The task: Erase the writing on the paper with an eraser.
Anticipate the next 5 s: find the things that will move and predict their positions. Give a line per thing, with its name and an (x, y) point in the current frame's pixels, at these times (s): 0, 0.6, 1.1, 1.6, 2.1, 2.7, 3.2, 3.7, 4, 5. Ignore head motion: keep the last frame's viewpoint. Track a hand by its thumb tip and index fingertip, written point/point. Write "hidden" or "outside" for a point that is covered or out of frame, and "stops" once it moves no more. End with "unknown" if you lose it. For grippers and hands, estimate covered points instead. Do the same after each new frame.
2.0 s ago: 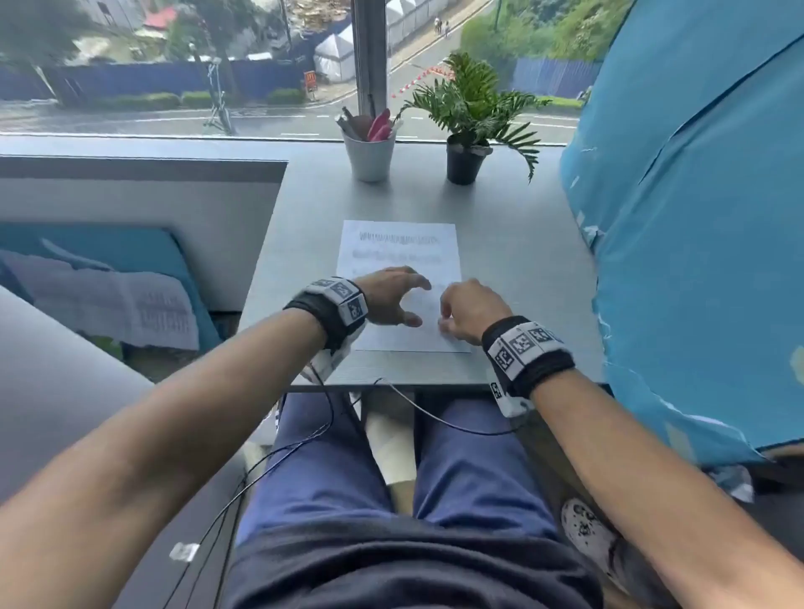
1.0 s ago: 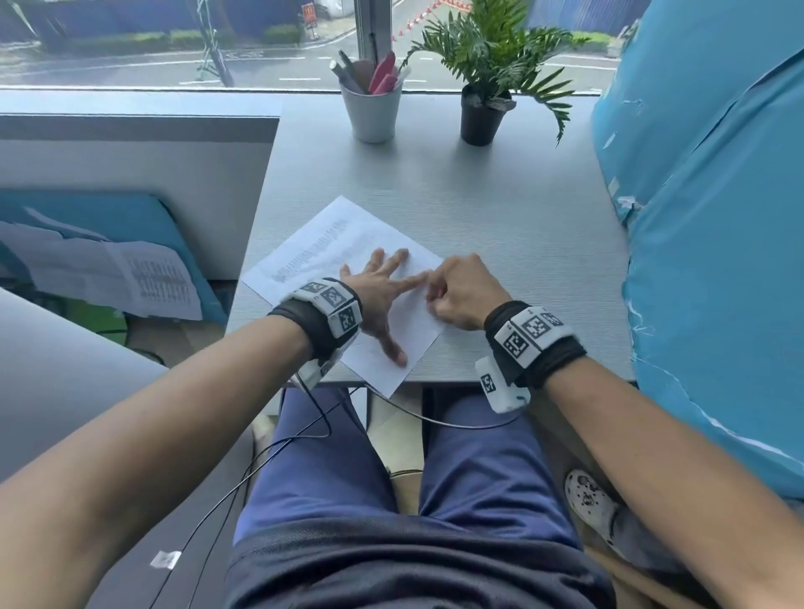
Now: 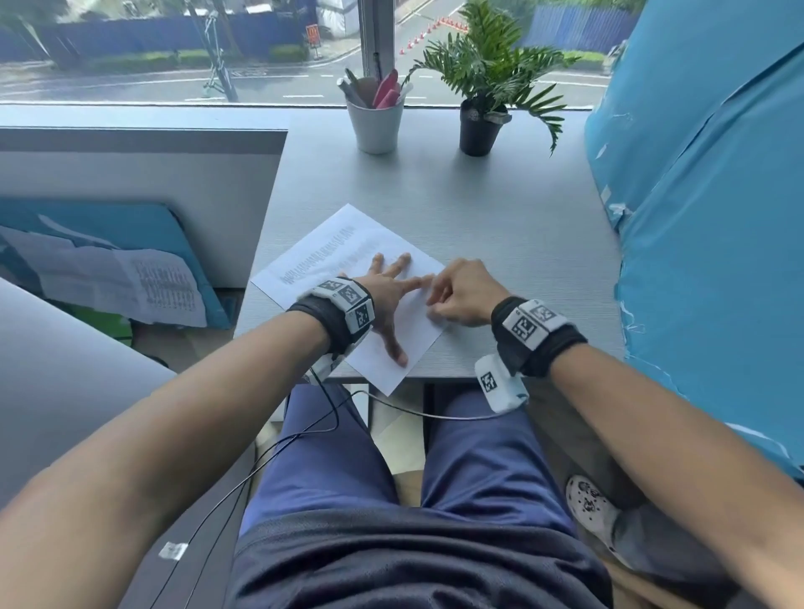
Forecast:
small eraser: (428, 309) hidden hidden hidden hidden hidden (419, 308) hidden hidden (424, 280)
right hand: (435, 309)/(433, 305) (435, 306)/(433, 302) (432, 307)/(425, 306) (437, 296)/(435, 291) (428, 304)/(424, 303) (428, 304)/(429, 298) (421, 311)/(418, 313) (425, 310)/(424, 309) (412, 335)/(411, 334) (427, 283)/(429, 282)

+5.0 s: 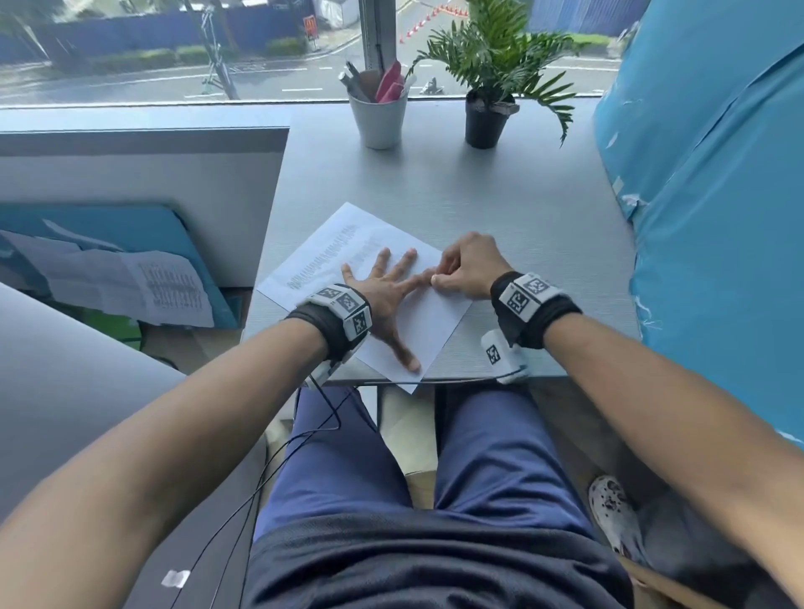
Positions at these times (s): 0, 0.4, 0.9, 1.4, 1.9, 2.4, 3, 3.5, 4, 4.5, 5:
right hand: (436, 282)/(438, 281) (437, 285)/(436, 285) (409, 335)/(409, 333) (420, 304)/(424, 301) (444, 276)/(447, 273) (439, 288)/(439, 286) (417, 347)/(419, 345) (440, 273)/(440, 272) (429, 307)/(428, 303) (427, 332)/(422, 333) (426, 310)/(422, 306)

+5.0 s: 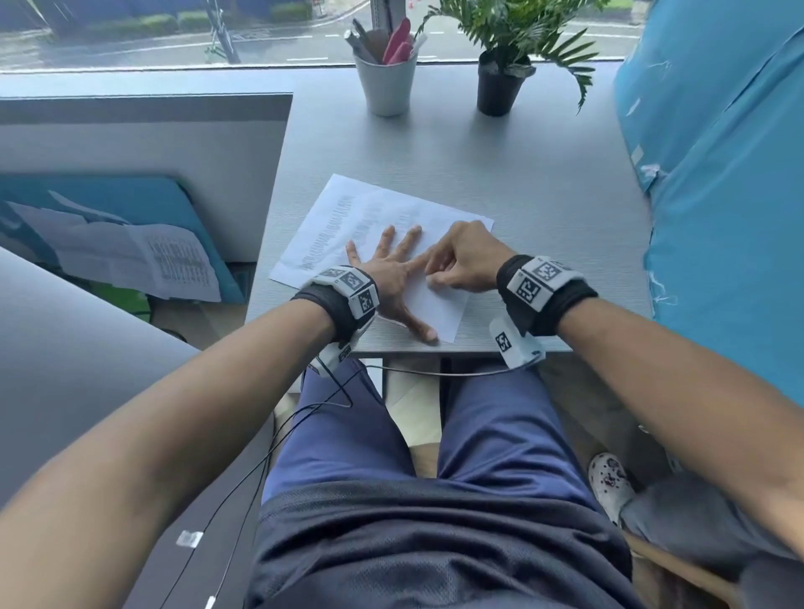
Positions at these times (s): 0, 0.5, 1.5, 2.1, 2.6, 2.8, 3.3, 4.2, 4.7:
small eraser: hidden hidden (463, 256) (435, 274) hidden hidden hidden hidden hidden
left hand: (437, 346)/(442, 244) (437, 344)/(437, 243) (434, 339)/(440, 244) (426, 320)/(430, 246) stops
right hand: (433, 283)/(428, 278) (421, 305)/(416, 304) (466, 255)/(465, 253) (436, 276)/(431, 273) (429, 293)/(429, 285) (426, 298)/(427, 293) (433, 273)/(433, 270) (421, 294)/(420, 293) (424, 287)/(425, 285)

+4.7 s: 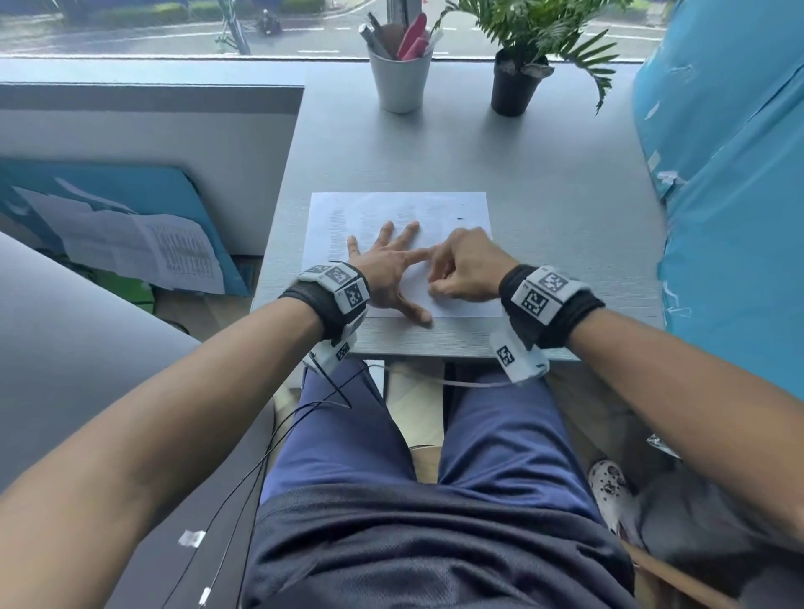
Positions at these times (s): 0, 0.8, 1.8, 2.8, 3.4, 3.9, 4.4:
left hand: (431, 327)/(441, 247) (432, 328)/(439, 244) (433, 327)/(430, 232) (427, 327)/(433, 237) (430, 317)/(428, 218) stops
right hand: (433, 289)/(434, 287) (439, 270)/(438, 268) (427, 283)/(429, 278) (458, 246)/(456, 243) (427, 275)/(427, 275) (423, 279)/(424, 277) (438, 237)/(440, 234)

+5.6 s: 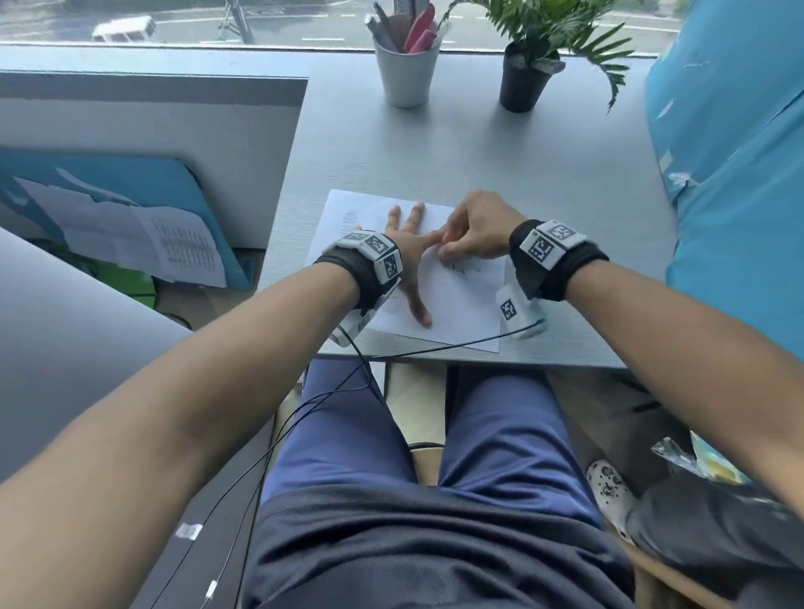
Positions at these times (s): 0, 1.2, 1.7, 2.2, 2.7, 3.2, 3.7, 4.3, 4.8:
white paper sheet with pencil writing: (410, 265) (411, 267) (413, 269) (414, 269) (426, 247) (446, 251) (467, 252) stops
small eraser: hidden hidden hidden (487, 251) (473, 252) (459, 252) (444, 252) stops
left hand: (428, 328)/(451, 225) (421, 332)/(451, 228) (419, 337)/(454, 232) (405, 329)/(443, 227) (383, 247)/(393, 203) (430, 331)/(431, 237) (429, 319)/(438, 232) (427, 324)/(438, 231) (425, 327)/(441, 233)
right hand: (445, 258)/(448, 254) (447, 285)/(452, 280) (453, 271)/(455, 265) (487, 255)/(492, 250) (444, 307)/(451, 303) (464, 297)/(462, 294) (446, 257)/(444, 254) (438, 298)/(431, 297) (457, 254)/(449, 251)

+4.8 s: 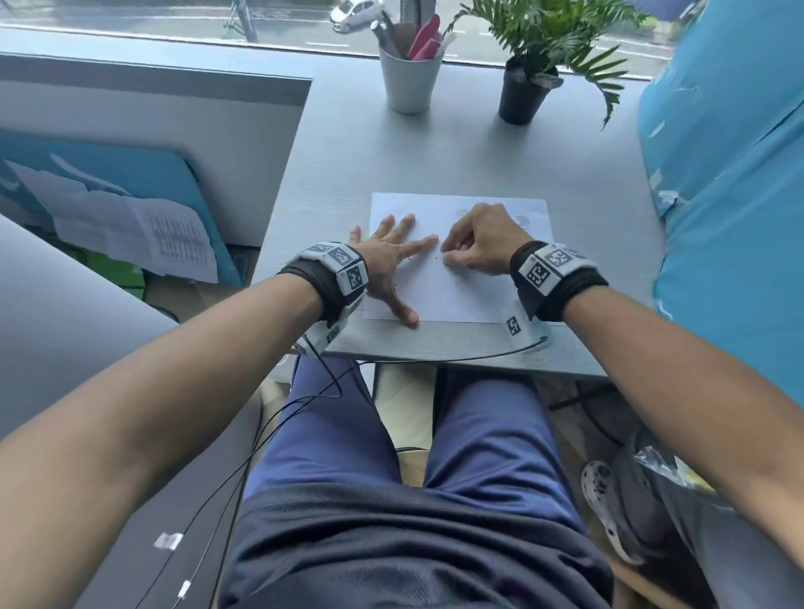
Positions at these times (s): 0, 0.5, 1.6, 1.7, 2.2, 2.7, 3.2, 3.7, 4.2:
small eraser: (445, 256) hidden hidden hidden hidden hidden hidden (482, 266) (482, 266)
left hand: (417, 328)/(436, 236) (416, 327)/(434, 234) (417, 329)/(434, 235) (417, 329)/(433, 235) (417, 329)/(433, 236) (414, 333)/(433, 235) (413, 333)/(435, 235) (414, 331)/(434, 239) (449, 359)/(476, 305)
right hand: (451, 258)/(443, 254) (436, 299)/(430, 297) (431, 284)/(426, 279) (429, 284)/(425, 279) (431, 267)/(426, 262) (425, 284)/(420, 282) (430, 296)/(426, 292) (485, 271)/(483, 268) (486, 270)/(483, 267)

